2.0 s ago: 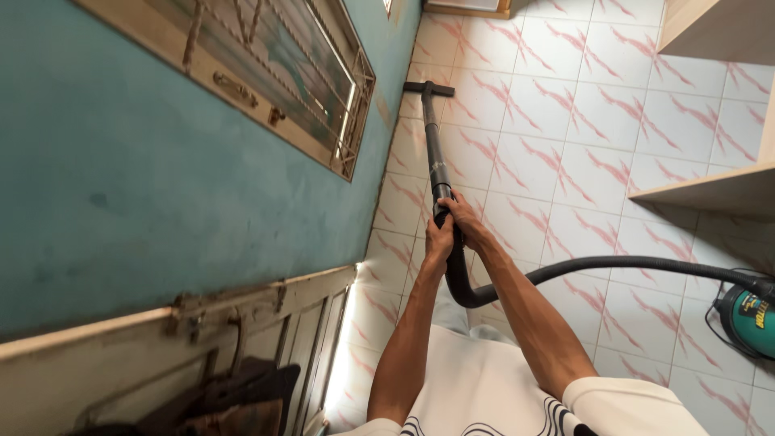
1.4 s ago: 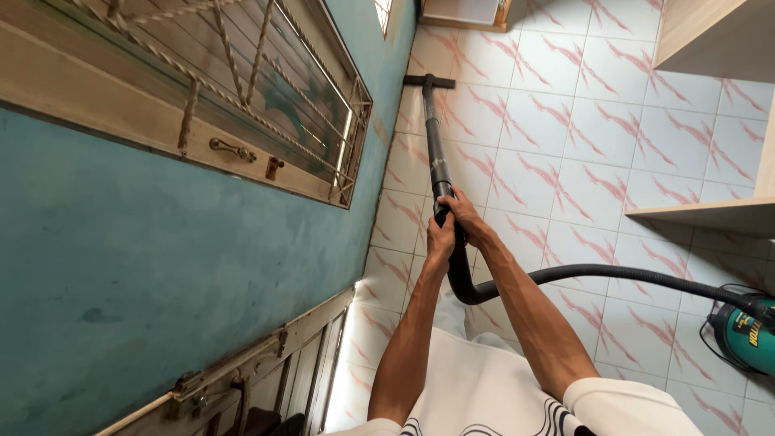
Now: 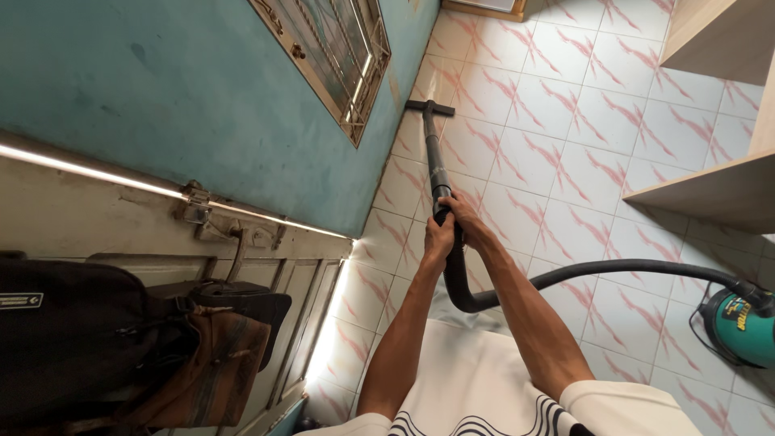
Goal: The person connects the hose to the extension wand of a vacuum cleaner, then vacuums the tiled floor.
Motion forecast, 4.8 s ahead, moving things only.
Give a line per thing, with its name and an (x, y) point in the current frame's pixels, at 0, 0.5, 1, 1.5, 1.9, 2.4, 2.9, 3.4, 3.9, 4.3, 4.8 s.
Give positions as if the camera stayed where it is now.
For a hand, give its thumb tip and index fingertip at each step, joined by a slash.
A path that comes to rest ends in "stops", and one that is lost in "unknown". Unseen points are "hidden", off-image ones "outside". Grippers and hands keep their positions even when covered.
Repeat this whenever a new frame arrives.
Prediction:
black vacuum wand with floor nozzle and hose: (438, 178) (448, 144) (452, 113) (452, 77) (455, 87) (460, 156) (438, 225) (412, 278) (416, 247) (427, 203) (426, 187)
left hand: (452, 210)/(444, 217) (464, 174)/(462, 181) (469, 151)/(462, 160) (464, 108)/(460, 122) (464, 112)/(462, 122) (473, 191)/(471, 196) (458, 272)/(452, 270) (428, 333)/(425, 327) (427, 297)/(427, 294) (437, 246)/(434, 246) (435, 225)/(433, 224)
right hand: (441, 201)/(444, 193) (453, 164)/(456, 161) (459, 139)/(466, 140) (457, 99)/(465, 104) (461, 109)/(466, 110) (460, 181)/(469, 174) (438, 249)/(448, 234) (416, 300)/(423, 286) (416, 269)/(422, 258) (426, 226)/(438, 217) (424, 208)/(430, 204)

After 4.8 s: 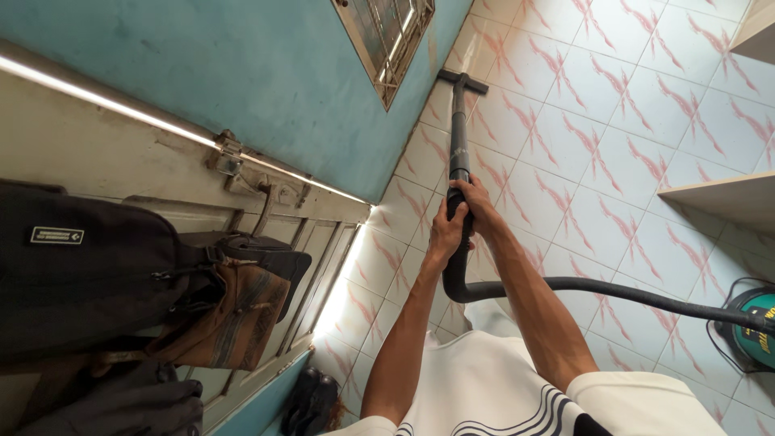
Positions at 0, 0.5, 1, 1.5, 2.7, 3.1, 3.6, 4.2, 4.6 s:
black vacuum wand with floor nozzle and hose: (459, 160) (445, 207) (430, 250) (439, 222) (462, 150) (458, 173) (438, 243) (415, 315) (417, 331)
left hand: (465, 201)/(462, 200) (451, 256)/(448, 252) (434, 318)/(424, 304) (444, 280)/(452, 295) (474, 191)/(478, 215) (470, 217)/(475, 240) (451, 292)/(458, 313) (429, 374)/(436, 388) (430, 393)/(437, 404)
right hand: (453, 182)/(459, 178) (441, 230)/(450, 216) (429, 270)/(437, 250) (438, 233)/(451, 235) (466, 168)/(462, 173) (455, 189)/(464, 179) (435, 256)/(443, 245) (415, 324)/(422, 309) (415, 339)/(419, 325)

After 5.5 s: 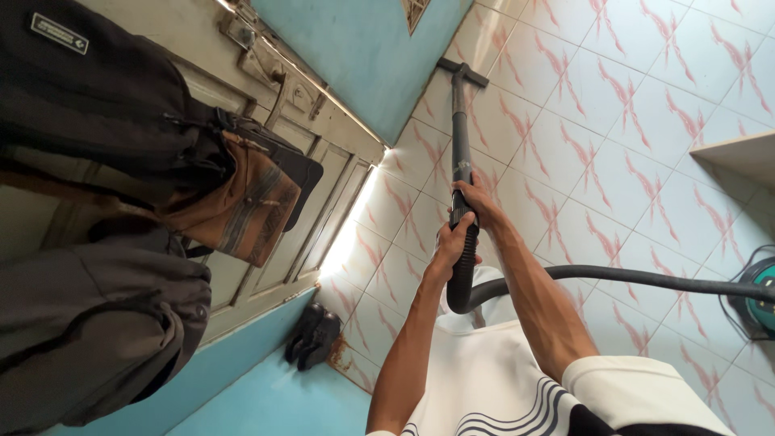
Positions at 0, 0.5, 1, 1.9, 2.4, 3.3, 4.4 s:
black vacuum wand with floor nozzle and hose: (461, 165) (453, 181) (424, 240) (434, 223) (461, 169) (486, 216) (544, 213)
left hand: (471, 213)/(472, 230) (464, 228)/(465, 246) (432, 294)/(438, 309) (441, 277)/(444, 292) (470, 218)/(471, 236) (516, 266)/(528, 279) (612, 237)/(632, 236)
right hand: (453, 186)/(460, 175) (447, 200)/(456, 185) (422, 254)/(428, 240) (431, 238)/(442, 223) (453, 190)/(462, 176) (483, 230)/(490, 200) (549, 226)/(529, 191)

